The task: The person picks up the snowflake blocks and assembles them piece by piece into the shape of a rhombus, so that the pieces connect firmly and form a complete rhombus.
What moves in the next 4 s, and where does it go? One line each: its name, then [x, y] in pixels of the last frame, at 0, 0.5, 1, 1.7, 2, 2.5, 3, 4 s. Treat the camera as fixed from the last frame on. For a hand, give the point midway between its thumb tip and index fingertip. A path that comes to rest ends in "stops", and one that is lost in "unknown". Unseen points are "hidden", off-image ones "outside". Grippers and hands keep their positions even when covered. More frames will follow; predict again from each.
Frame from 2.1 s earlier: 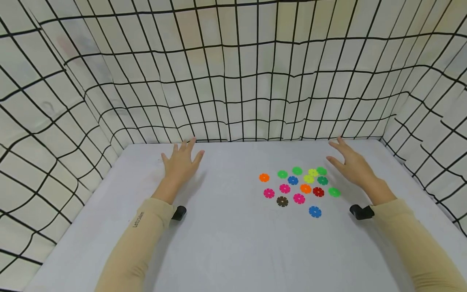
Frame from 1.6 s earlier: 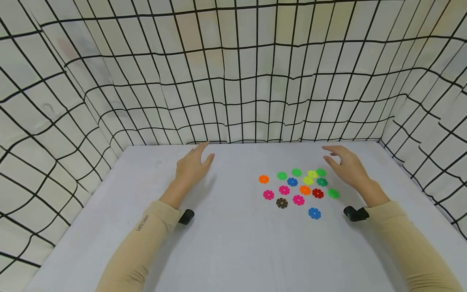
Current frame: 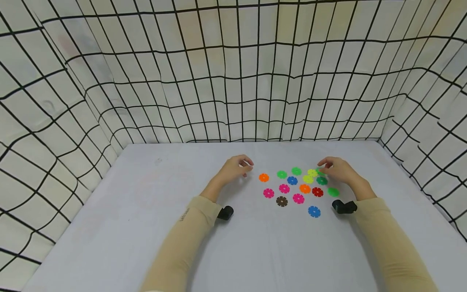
orange snowflake block: [264, 178] [264, 178] [265, 178] [264, 177] [263, 176] [260, 173] [258, 167] [262, 176]
light green snowflake block: [320, 172] [320, 171] [320, 171] [320, 170] [320, 171] [315, 170] [305, 166] [279, 174]
left hand: [244, 166] [253, 172] [255, 176] [256, 177] [253, 174] [252, 169] [249, 163] [253, 173]
right hand: [309, 168] [307, 169] [309, 170] [309, 171] [309, 170] [305, 167] [295, 164] [273, 174]

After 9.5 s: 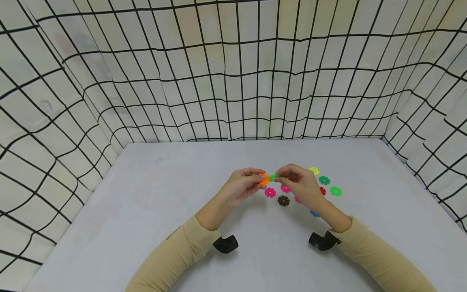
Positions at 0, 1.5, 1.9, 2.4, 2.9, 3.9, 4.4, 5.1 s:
pink snowflake block: [285, 189] [285, 189] [285, 189] [285, 187] [285, 187] [278, 176] stops
right hand: [267, 178] [275, 184] [277, 185] [276, 186] [277, 185] [271, 173] stops

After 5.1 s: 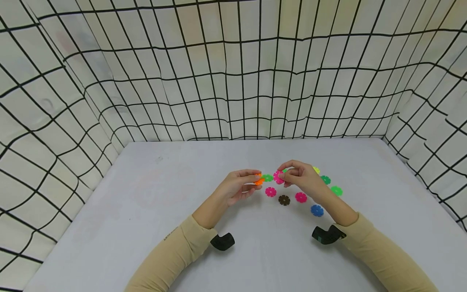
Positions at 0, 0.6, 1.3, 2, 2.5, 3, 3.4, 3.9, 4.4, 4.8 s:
orange snowflake block: [259, 180] [259, 180] [259, 179] [255, 189] stops
left hand: [251, 174] [254, 175] [255, 175] [259, 182] stops

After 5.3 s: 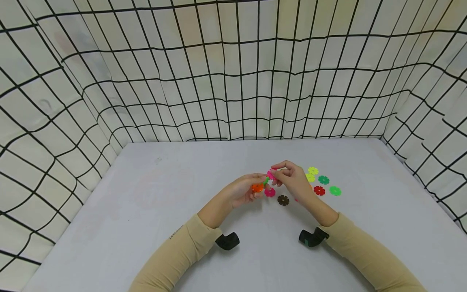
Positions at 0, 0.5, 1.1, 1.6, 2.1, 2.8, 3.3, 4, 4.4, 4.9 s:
orange snowflake block: [257, 188] [257, 187] [256, 186] [252, 185] [251, 184] stops
light green snowflake block: [266, 182] [265, 182] [263, 181] [261, 180] [260, 177] [257, 177] [255, 176] [253, 176] [254, 177] [255, 179]
pink snowflake block: [271, 174] [270, 175] [270, 174] [268, 173] [265, 171] [262, 170] [262, 169] [261, 170] [262, 172] [264, 173]
light green snowflake block: [282, 172] [282, 172] [282, 172] [282, 172] [282, 172] [282, 172] [281, 166] [278, 163] [275, 166] [274, 169]
left hand: [259, 179] [260, 177] [258, 176] [255, 174] [252, 172] [249, 171] [249, 170] [250, 168] [250, 169] [253, 171]
right hand: [263, 171] [261, 171] [262, 169] [274, 160] [274, 166] [273, 172] [271, 163] [270, 160] [268, 164] [267, 167]

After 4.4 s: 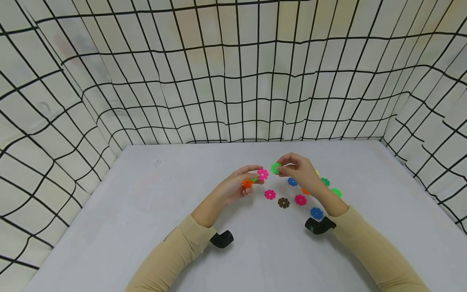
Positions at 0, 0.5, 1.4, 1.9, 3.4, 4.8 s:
light green snowflake block: [276, 169] [274, 171] [273, 172] [274, 173] [271, 176] [262, 171]
right hand: [268, 166] [268, 169] [268, 173] [268, 173] [268, 173] [284, 181]

